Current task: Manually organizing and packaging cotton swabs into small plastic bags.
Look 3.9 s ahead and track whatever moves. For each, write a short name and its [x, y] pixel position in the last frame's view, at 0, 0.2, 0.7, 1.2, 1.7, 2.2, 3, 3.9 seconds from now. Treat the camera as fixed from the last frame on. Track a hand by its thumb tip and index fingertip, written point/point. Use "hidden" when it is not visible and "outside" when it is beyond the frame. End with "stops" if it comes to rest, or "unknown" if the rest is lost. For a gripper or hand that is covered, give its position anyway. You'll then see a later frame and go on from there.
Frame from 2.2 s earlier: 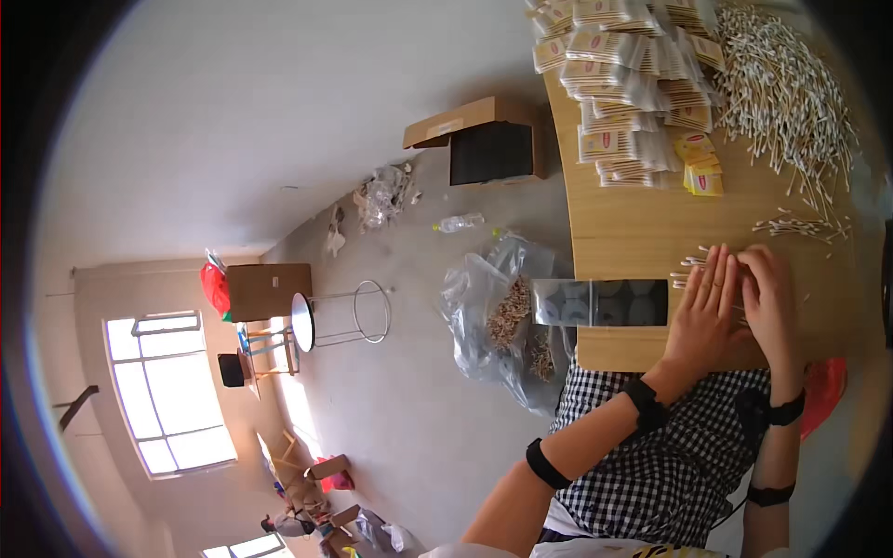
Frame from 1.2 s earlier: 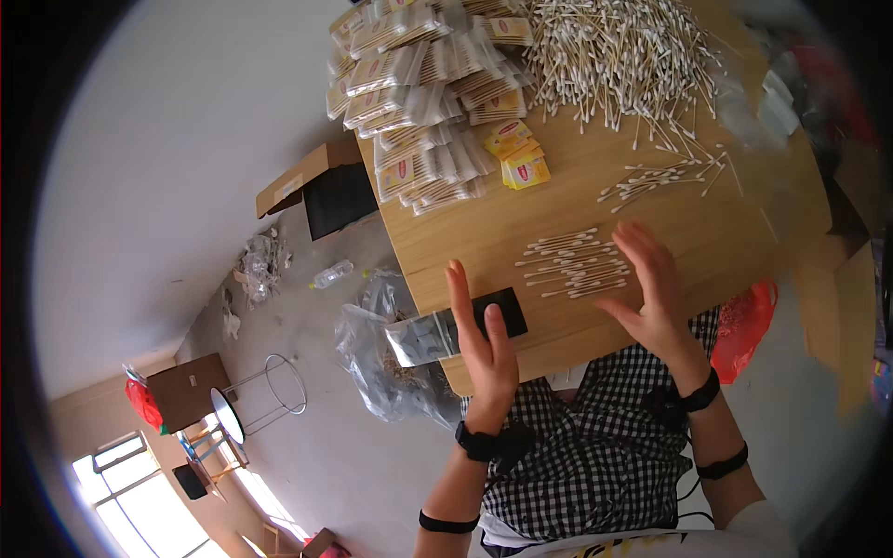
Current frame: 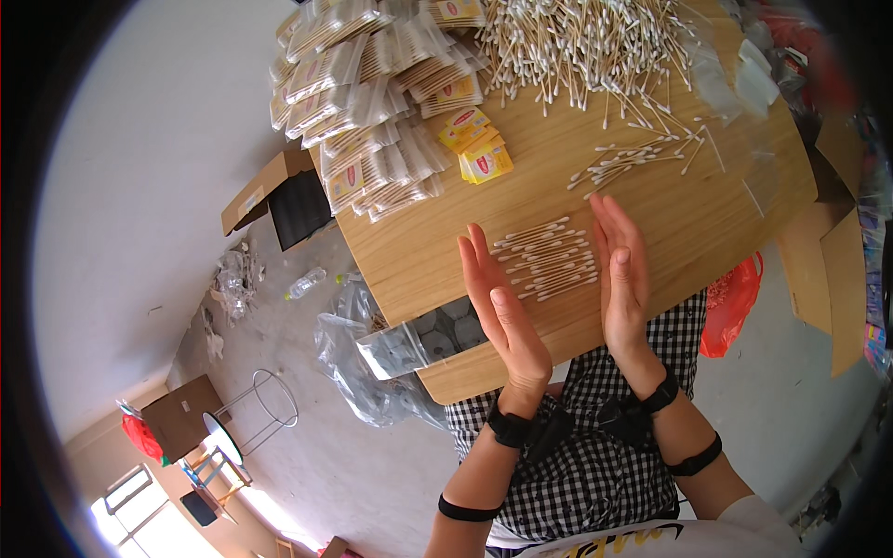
left hand: [497, 291]/[461, 238] [503, 291]/[465, 235] [491, 270]/[458, 208] [597, 295]/[514, 224] [586, 306]/[510, 246] [486, 279]/[452, 222] [612, 312]/[552, 240] unknown
right hand: [619, 252]/[603, 200] [618, 250]/[600, 198] [628, 214]/[595, 167] [662, 237]/[620, 184] [652, 258]/[625, 201] [643, 239]/[607, 182] [628, 278]/[615, 280] [620, 275]/[607, 283]

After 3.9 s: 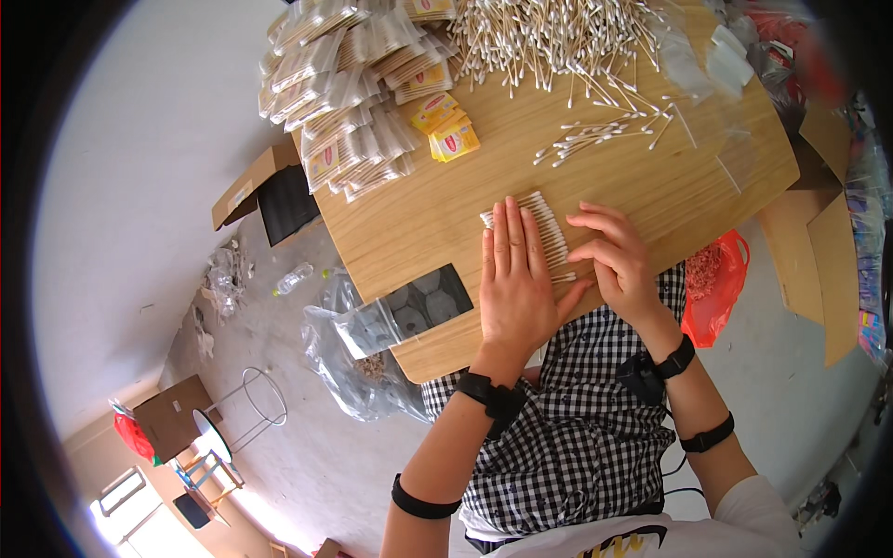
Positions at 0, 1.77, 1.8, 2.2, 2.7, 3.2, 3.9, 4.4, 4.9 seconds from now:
pair of cotton swabs: hidden hidden hidden hidden [551, 234] [644, 223] hidden hidden hidden
right hand: [591, 251]/[579, 259] [589, 224]/[572, 230] [588, 224]/[572, 230] [587, 224]/[569, 223] [568, 225]/[568, 224] [675, 237]/[679, 233] [680, 249]/[667, 233] [582, 225]/[563, 220] [580, 224]/[564, 219]

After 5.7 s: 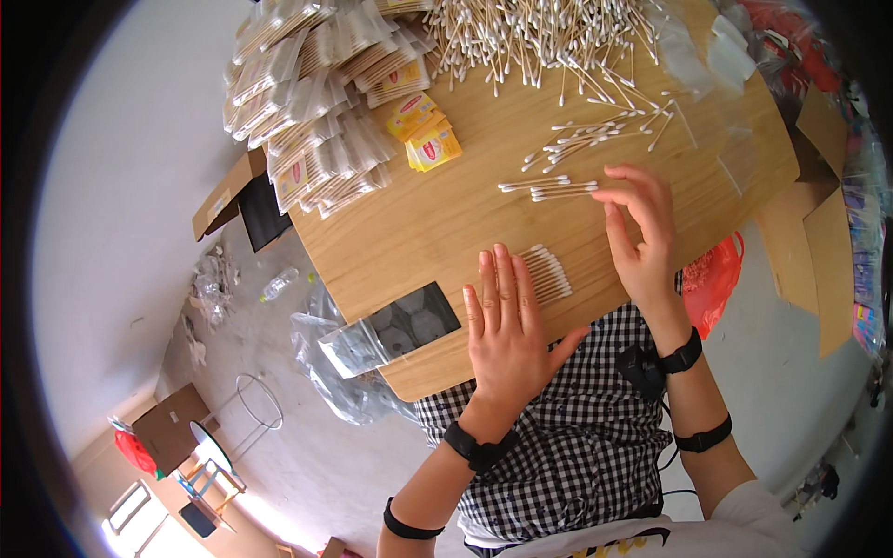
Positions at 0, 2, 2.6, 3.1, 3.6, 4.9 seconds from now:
right hand: [607, 209]/[602, 202] [587, 258]/[572, 262] [579, 242]/[565, 251] [577, 241]/[562, 248] [588, 231]/[569, 221] [521, 249]/[502, 201]

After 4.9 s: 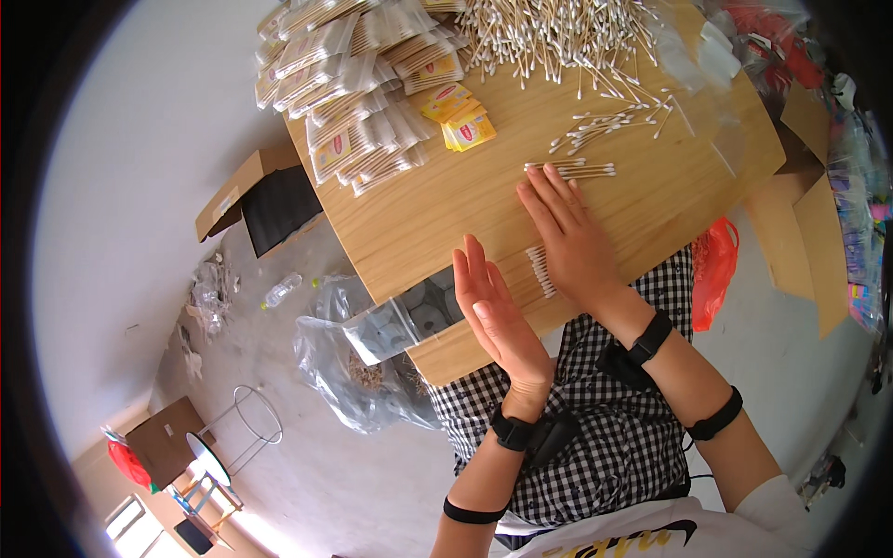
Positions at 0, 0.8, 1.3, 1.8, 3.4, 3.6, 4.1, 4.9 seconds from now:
row of cotton swabs: [551, 268] [540, 270] [539, 269] [489, 285] [417, 315] [416, 311] [433, 308] [435, 304]
small clear plastic bag: [380, 332] [380, 332] [380, 332] [380, 332] [396, 328] [402, 318] [407, 321] [410, 318]
yellow label card: hidden hidden hidden hidden hidden hidden [470, 101] [493, 103]
left hand: [472, 302]/[455, 250] [492, 314]/[521, 310] [508, 289]/[498, 234] [386, 318]/[356, 293] [430, 336]/[403, 293] [435, 325]/[391, 289] [403, 307]/[388, 307] [403, 298]/[394, 293]
right hand: [544, 232]/[526, 186] [532, 236]/[513, 187] [531, 232]/[517, 186] [485, 251]/[460, 204] [413, 282]/[387, 240] [424, 262]/[400, 225] [465, 94]/[494, 72] [491, 94]/[495, 95]

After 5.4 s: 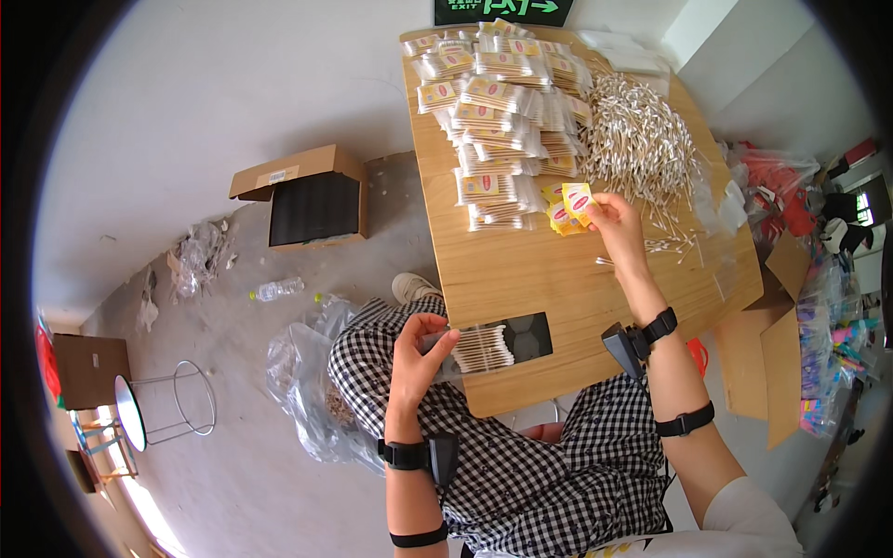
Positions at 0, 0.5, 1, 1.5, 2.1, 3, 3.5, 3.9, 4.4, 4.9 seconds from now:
small clear plastic bag: [458, 353] [453, 356] [448, 355] [459, 352] [467, 350] [472, 350] stops
yellow label card: [579, 202] [580, 223] [528, 402] [519, 351] [508, 342] [485, 349] stops
left hand: [455, 332]/[443, 323] [453, 336]/[439, 326] [526, 421]/[507, 405] [480, 348]/[456, 315] [455, 322]/[442, 329] [460, 317]/[448, 330] stops
right hand: [586, 201]/[584, 201] [582, 227]/[581, 233] [523, 404]/[528, 400] [530, 349]/[537, 346] [515, 340]/[527, 337] [491, 345]/[503, 339] [493, 348]/[503, 343] [508, 354]/[502, 357] [561, 317]/[540, 295] [529, 333]/[512, 293]

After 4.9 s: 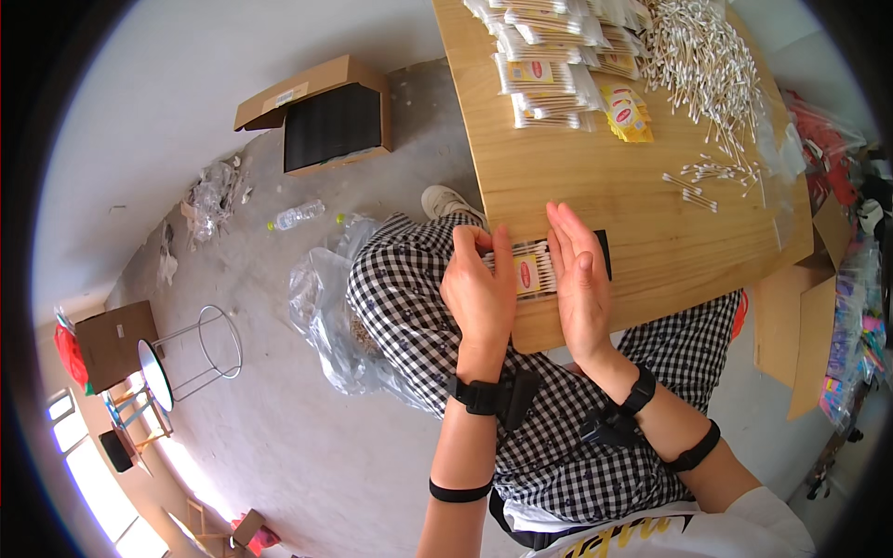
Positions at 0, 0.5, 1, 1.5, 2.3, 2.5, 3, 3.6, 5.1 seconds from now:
small clear plastic bag: [518, 272] [510, 274] [499, 274] stops
loose cluster of cotton swabs: [719, 170] [719, 170] [719, 170] [719, 170] [719, 170] [719, 170] [719, 170] [706, 173] [665, 238]
left hand: [501, 231]/[485, 245] [484, 228]/[474, 245] [453, 229]/[464, 268] [488, 249]/[487, 269] [467, 245]/[475, 281] [474, 246]/[476, 274] [493, 253]/[472, 264] [645, 258]/[653, 219] [675, 270]/[652, 207]

